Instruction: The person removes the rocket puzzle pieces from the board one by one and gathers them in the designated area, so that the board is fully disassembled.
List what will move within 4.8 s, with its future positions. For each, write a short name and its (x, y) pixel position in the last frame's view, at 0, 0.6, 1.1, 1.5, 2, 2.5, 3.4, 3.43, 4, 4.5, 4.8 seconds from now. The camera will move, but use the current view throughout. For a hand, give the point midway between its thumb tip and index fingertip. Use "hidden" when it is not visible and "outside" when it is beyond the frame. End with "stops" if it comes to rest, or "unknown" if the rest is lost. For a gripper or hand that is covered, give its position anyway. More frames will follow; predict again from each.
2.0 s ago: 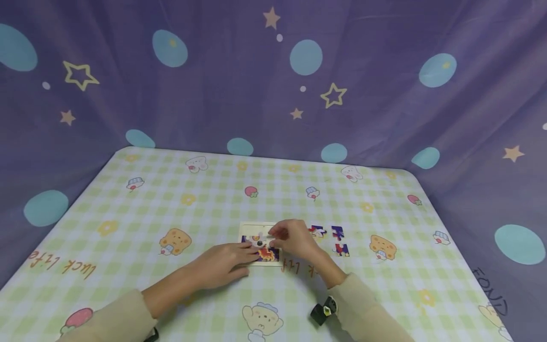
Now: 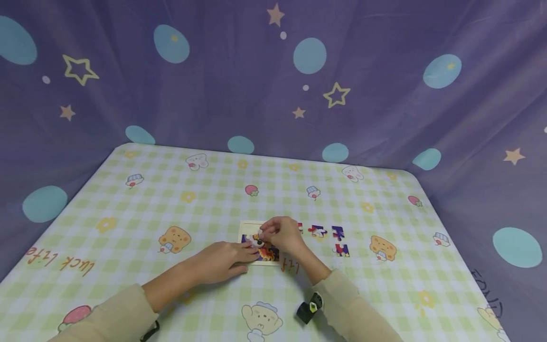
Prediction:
rocket porthole puzzle piece: (260, 241) (260, 241) (267, 239) (277, 241) (298, 245) (319, 248) stops
right hand: (254, 233) (255, 233) (263, 231) (274, 233) (294, 238) (314, 241) (313, 238) (313, 237) (286, 234) (259, 236) (249, 238)

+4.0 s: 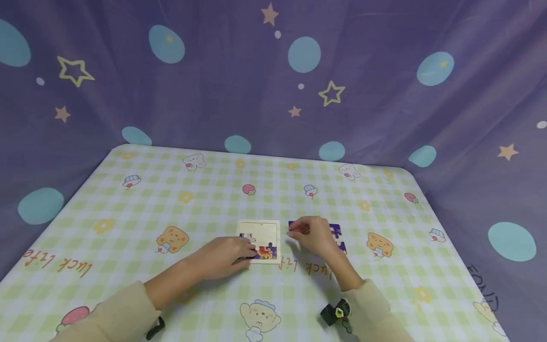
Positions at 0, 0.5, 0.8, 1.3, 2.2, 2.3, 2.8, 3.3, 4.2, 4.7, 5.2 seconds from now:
purple and white puzzle piece: (245, 237) (245, 237) (245, 237) (246, 238) (245, 238) (245, 239) (246, 236) (257, 237) (289, 243) (295, 243) (295, 244)
right hand: (283, 232) (256, 235) (246, 237) (243, 237) (240, 236) (239, 236) (241, 233) (251, 234) (285, 239) (291, 239) (291, 239)

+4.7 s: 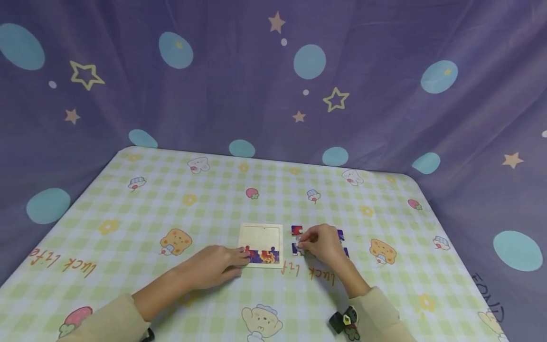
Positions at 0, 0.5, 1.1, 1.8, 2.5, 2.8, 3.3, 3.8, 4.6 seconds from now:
left hand: (241, 267) (245, 261) (247, 251) (250, 238) stops
right hand: (294, 244) (294, 244) (281, 244) (265, 248) (265, 251) (265, 251) (265, 250) (265, 250) (277, 252)

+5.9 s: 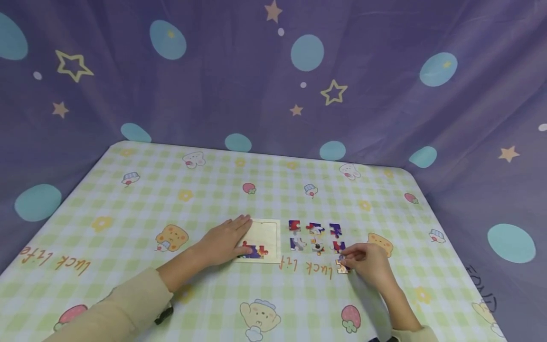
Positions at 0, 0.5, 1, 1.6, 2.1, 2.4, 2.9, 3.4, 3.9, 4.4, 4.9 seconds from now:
right hand: (336, 258) (337, 257) (331, 251) (298, 245) (270, 246) (257, 249) (254, 248) (254, 246) (254, 246) (254, 246) (248, 248)

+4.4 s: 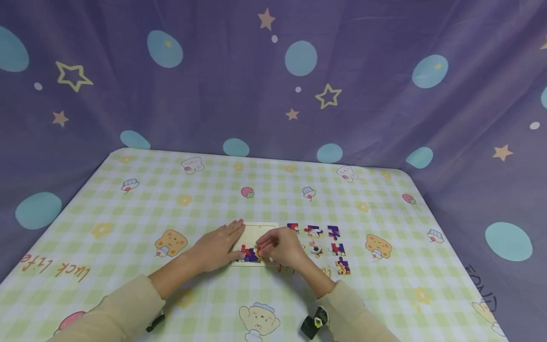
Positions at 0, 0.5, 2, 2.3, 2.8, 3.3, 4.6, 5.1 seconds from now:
purple and red edge puzzle piece: (254, 255) (253, 255) (308, 263) (319, 268) stops
right hand: (252, 250) (246, 252) (304, 260) (313, 264) (314, 263) (314, 263) (246, 251) (237, 250)

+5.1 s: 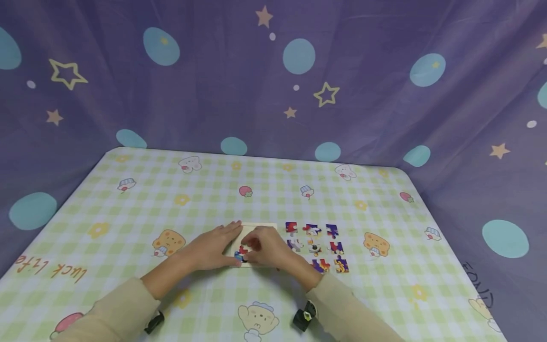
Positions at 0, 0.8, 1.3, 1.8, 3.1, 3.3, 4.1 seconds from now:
blue and red corner puzzle piece: (241, 255) (241, 255) (241, 256) (240, 256) (254, 255) (261, 257) (299, 264)
right hand: (235, 250) (234, 250) (234, 249) (233, 249) (249, 248) (256, 249) (291, 255)

